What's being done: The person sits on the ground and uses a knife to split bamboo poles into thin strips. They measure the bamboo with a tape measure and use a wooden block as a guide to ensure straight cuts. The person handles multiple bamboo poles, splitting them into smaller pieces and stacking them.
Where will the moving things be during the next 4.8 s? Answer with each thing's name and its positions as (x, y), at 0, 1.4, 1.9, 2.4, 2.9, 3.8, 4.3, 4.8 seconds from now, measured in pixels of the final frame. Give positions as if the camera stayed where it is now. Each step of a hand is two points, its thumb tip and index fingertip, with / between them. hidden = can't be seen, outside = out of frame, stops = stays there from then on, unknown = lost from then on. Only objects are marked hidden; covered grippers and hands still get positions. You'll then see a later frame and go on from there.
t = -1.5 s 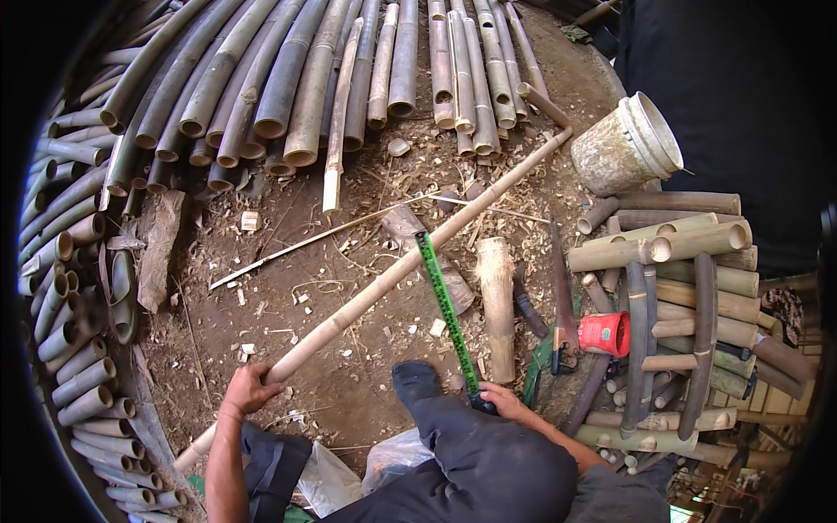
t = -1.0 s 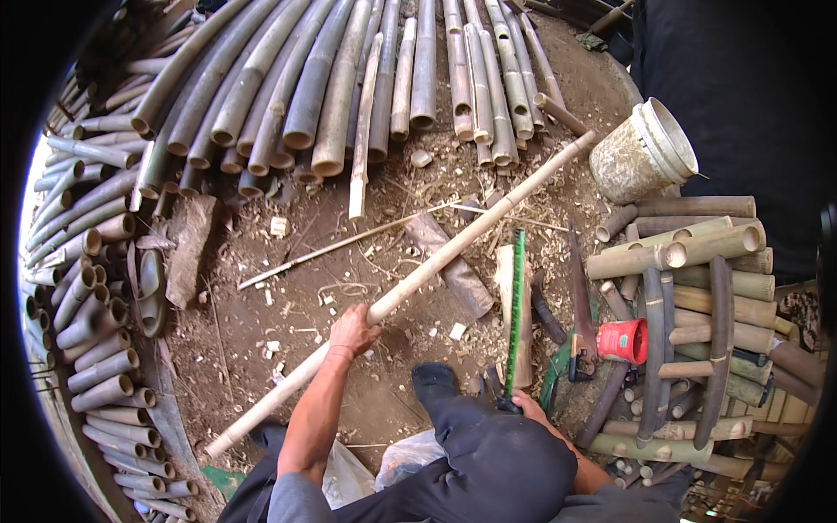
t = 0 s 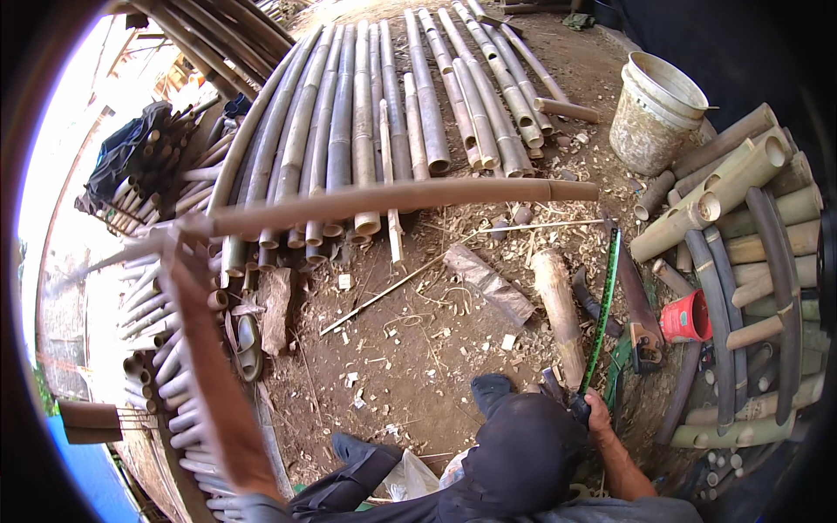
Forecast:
long pale bamboo pole: (307, 209) (397, 373) (400, 352) (412, 363) (402, 353) (432, 329) (439, 321) (440, 323)
tape measure with green blade: (579, 407) hidden (499, 351) (431, 321) (441, 326) stops
left hand: (170, 234)/(177, 222) (386, 374)/(383, 383) (394, 367)/(403, 364) (313, 447)/(320, 449) (316, 435)/(309, 443) (427, 338)/(428, 342) (438, 329)/(433, 342) (435, 336)/(436, 340)
right hand: (587, 396)/(580, 389) (569, 375)/(563, 368) (490, 354)/(483, 341) (436, 327)/(420, 309) (441, 336)/(431, 317) (447, 333)/(438, 316) stops

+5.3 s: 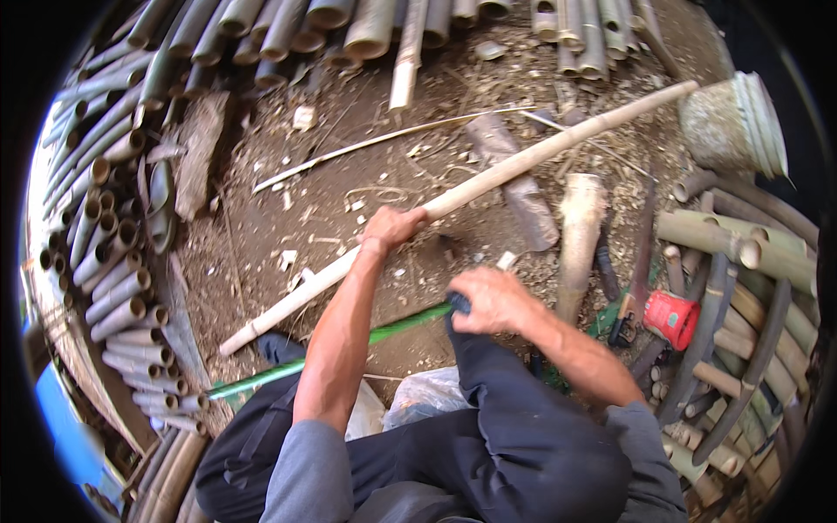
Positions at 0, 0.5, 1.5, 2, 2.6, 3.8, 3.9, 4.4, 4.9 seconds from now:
long pale bamboo pole: (451, 201) (452, 165) (462, 177) (468, 174) (497, 140) (500, 140) stops
tape measure with green blade: (459, 302) (513, 343) stops
hand saw: (641, 268) (641, 268) (549, 285) (533, 209) (607, 223) (568, 247) (538, 187) (526, 152) (527, 160)
left hand: (419, 225)/(419, 221) (403, 201)/(398, 201) (447, 193)/(441, 190) (449, 187)/(432, 188) (487, 140)/(461, 135) (492, 144)/(461, 144) (493, 141)/(464, 143) (479, 135)/(461, 144) (479, 135)/(461, 143)
right hand: (459, 315)/(460, 292) (582, 323)/(603, 309) (581, 384)/(592, 358) (571, 312)/(584, 267) (619, 351)/(648, 304) (591, 341)/(602, 304) (574, 297)/(583, 260) (564, 268)/(573, 227) (566, 270)/(574, 230)

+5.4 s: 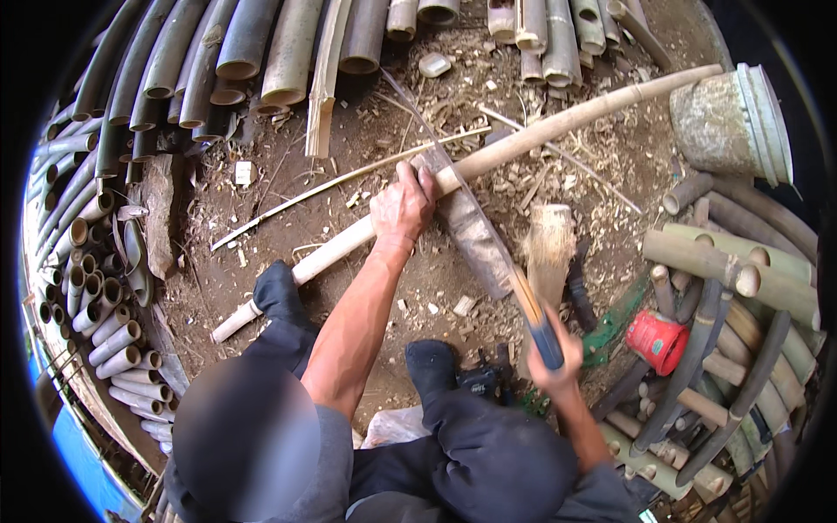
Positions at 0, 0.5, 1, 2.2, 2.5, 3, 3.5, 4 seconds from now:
long pale bamboo pole: (454, 175) (453, 177) (455, 174) (454, 187) (452, 173) (435, 185) (430, 180) (551, 105)
hand saw: (490, 229) (501, 251) (509, 272) (486, 218) (491, 205) (531, 249) (512, 305) (495, 276)
left hand: (426, 171)/(409, 181) (425, 171)/(408, 181) (422, 168)/(406, 179) (430, 172)/(411, 181) (436, 184)/(404, 173) (419, 203)/(401, 193) (434, 189)/(400, 199) (431, 184)/(401, 199)
right hand: (539, 352)/(549, 313) (545, 364)/(554, 324) (552, 375)/(563, 338) (530, 322)/(544, 274) (536, 300)/(545, 256) (567, 375)/(587, 331) (557, 425)/(569, 395) (536, 382)/(546, 349)

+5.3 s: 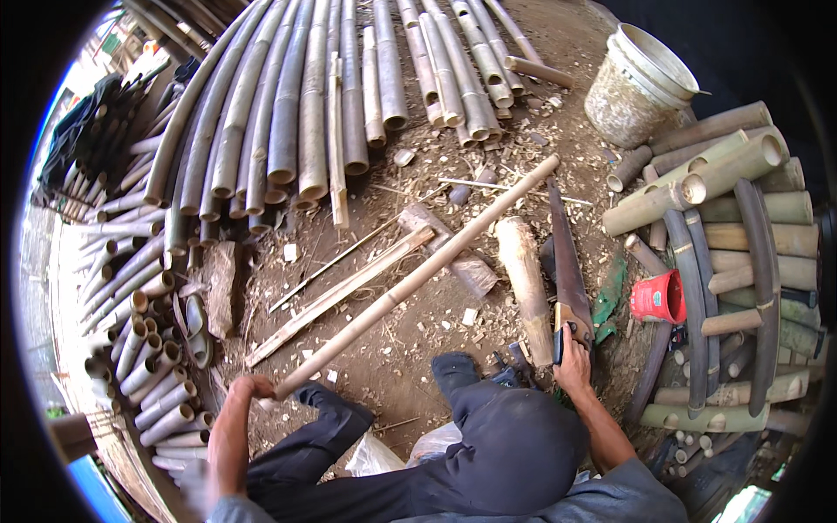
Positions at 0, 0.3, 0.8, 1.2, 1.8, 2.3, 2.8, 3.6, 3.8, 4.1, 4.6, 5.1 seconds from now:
long pale bamboo pole: (418, 278) (410, 287) (373, 314) (380, 311) (401, 290) (387, 312) (393, 308) (405, 261) (415, 257) (417, 257) (411, 243) (434, 236)
hand saw: (568, 268) (570, 276) (566, 276) (571, 274) (573, 278) (565, 270) (563, 268) (564, 251) (521, 278) (466, 240) (532, 243) (514, 251)
short split bamboo slat: (340, 293) (340, 293) (340, 293) (344, 298) (389, 295) (356, 327) (363, 325) (354, 296) (360, 294) (362, 297) (320, 287) (323, 281)
left hand: (272, 406)/(266, 403) (348, 349)/(335, 321) (348, 346)/(342, 332) (327, 317)/(320, 303) (395, 317)/(374, 293) (370, 345)/(348, 320) (374, 334)/(358, 315) (342, 329)/(329, 308) (340, 330)/(330, 312) (341, 333)/(329, 316) (357, 259)/(341, 243) (449, 240)/(436, 224)
right hand: (556, 362)/(565, 323) (565, 362)/(576, 324) (573, 362)/(583, 321) (573, 362)/(581, 321) (566, 364)/(577, 321) (578, 333)/(583, 295) (584, 311)/(589, 281) (608, 347)/(614, 314) (581, 357)/(583, 323) (515, 297)/(516, 267) (579, 324)/(581, 292) (568, 330)/(571, 301)

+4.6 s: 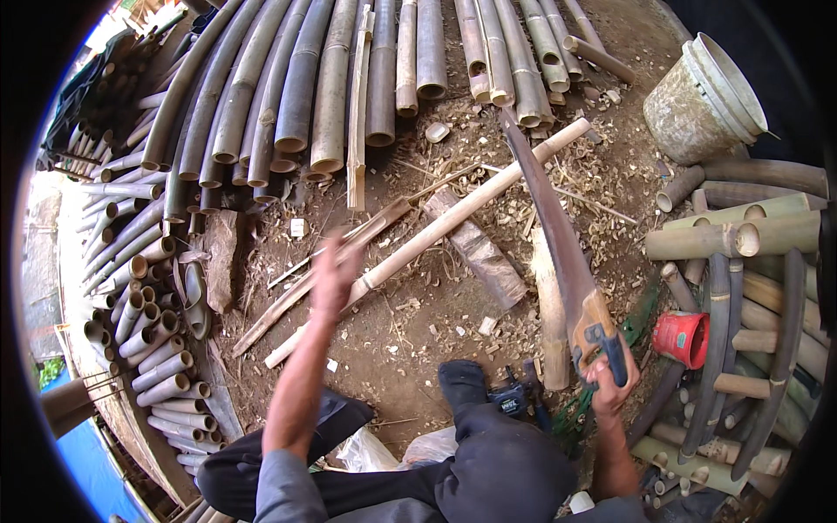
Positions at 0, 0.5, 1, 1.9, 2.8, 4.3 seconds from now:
long pale bamboo pole: (429, 235) (456, 230) (455, 238) (454, 243) (457, 247) (392, 282)
hand saw: (569, 261) (548, 263) (537, 293) (515, 259) (494, 227) (494, 217)
left hand: (364, 249)/(348, 228) (473, 235)/(460, 215) (478, 220)/(442, 217) (474, 226)/(453, 227) stops
right hand: (602, 365)/(611, 329) (589, 368)/(598, 335) (576, 380)/(582, 345) (550, 338)/(556, 302) (537, 318)/(543, 282) (539, 293)/(547, 260)

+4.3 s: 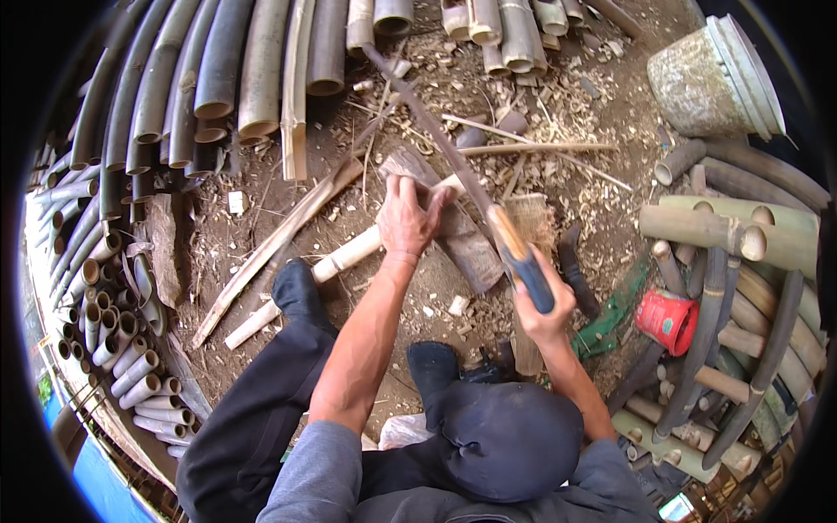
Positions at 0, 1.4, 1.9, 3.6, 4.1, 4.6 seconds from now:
long pale bamboo pole: (351, 255) (326, 251) stops
hand saw: (473, 190) (635, 297) (630, 285) (619, 276) stops
split half bamboo length: (294, 85) (281, 55) (129, 214) (92, 446) (89, 365) (98, 311)
left hand: (447, 187)/(420, 191) (287, 171)/(277, 180) (81, 430)/(78, 387) unknown
right hand: (524, 281)/(536, 243) (593, 353)/(614, 334) (591, 342)/(608, 320) (588, 301)/(600, 278) (569, 372)/(584, 358) (529, 371)/(550, 361)

